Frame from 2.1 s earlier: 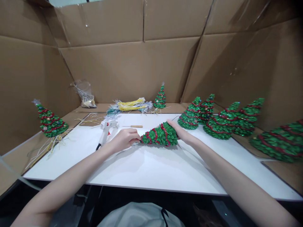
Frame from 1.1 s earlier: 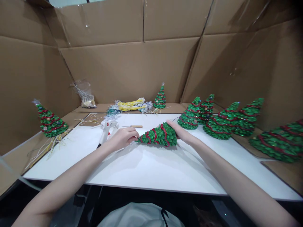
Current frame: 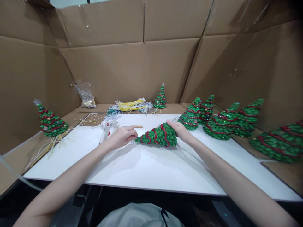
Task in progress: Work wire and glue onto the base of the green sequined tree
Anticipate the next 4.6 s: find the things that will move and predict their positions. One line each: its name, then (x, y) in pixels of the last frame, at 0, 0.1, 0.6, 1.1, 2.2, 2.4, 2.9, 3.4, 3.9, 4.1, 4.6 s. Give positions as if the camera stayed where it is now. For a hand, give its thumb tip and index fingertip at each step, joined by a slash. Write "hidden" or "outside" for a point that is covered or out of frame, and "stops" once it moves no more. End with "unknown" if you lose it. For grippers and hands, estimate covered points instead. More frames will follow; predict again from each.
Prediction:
green sequined tree with red garland: (160, 136) (160, 136) (160, 136) (160, 137) (162, 138) (161, 138) (162, 137) (162, 137) (161, 137) (158, 136) (154, 135)
thin wire leads: (175, 119) (175, 119) (175, 119) (175, 119) (175, 119) (175, 119) (175, 119) (179, 125) (175, 122) (174, 121) (172, 124)
left hand: (135, 136)/(136, 139) (137, 137)/(139, 139) (132, 138)/(133, 137) (132, 136)/(133, 139) (139, 140)/(137, 142) (141, 142)/(139, 143) (141, 141)/(137, 142) (140, 141)/(138, 142) (140, 141)/(138, 142) (137, 140)/(135, 141) (135, 137)/(133, 138)
right hand: (165, 121)/(173, 131) (165, 121)/(173, 131) (166, 121)/(173, 132) (165, 124)/(178, 131) (166, 127)/(182, 128) (166, 127)/(182, 128) (179, 120)/(177, 133) (181, 137)/(190, 137) (174, 127)/(180, 129) (170, 126)/(173, 133) (167, 130)/(172, 135)

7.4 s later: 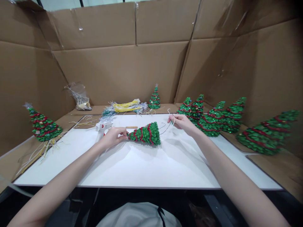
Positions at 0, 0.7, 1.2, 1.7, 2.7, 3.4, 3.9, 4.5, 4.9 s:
thin wire leads: (167, 125) (168, 126) (166, 129) (163, 126) (162, 125) (163, 129) (164, 132) (165, 130) (167, 127)
right hand: (169, 116)/(169, 123) (169, 117)/(176, 116) (176, 116)/(177, 113) (160, 133)/(158, 134) (155, 139)/(152, 139) unknown

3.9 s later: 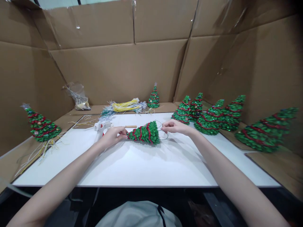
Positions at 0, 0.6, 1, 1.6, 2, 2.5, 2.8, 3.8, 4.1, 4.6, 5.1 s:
thin wire leads: (163, 131) (164, 128) (166, 125) (165, 135) (163, 138) (161, 133) (162, 133) (162, 136) (163, 138) (165, 140) (166, 141)
right hand: (161, 130)/(168, 133) (165, 128)/(169, 130) (172, 127)/(174, 128) (170, 137)/(167, 135) (163, 138)/(161, 136) (162, 143)/(164, 141) (161, 140)/(164, 140) (158, 136)/(161, 138) (158, 135)/(159, 137) (158, 137)/(162, 136) (158, 137)/(161, 137)

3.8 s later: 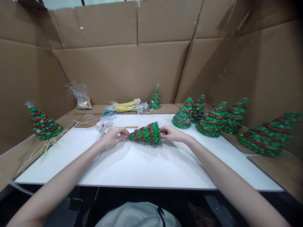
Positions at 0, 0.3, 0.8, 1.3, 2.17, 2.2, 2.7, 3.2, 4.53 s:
thin wire leads: (164, 137) (165, 139) (166, 141) (168, 142) (169, 144) stops
right hand: (159, 137)/(162, 139) (159, 136)/(161, 138) (160, 138)/(163, 137) (160, 138)/(163, 138) (159, 138)/(158, 138) (158, 138)/(157, 138) (156, 138)/(150, 137) stops

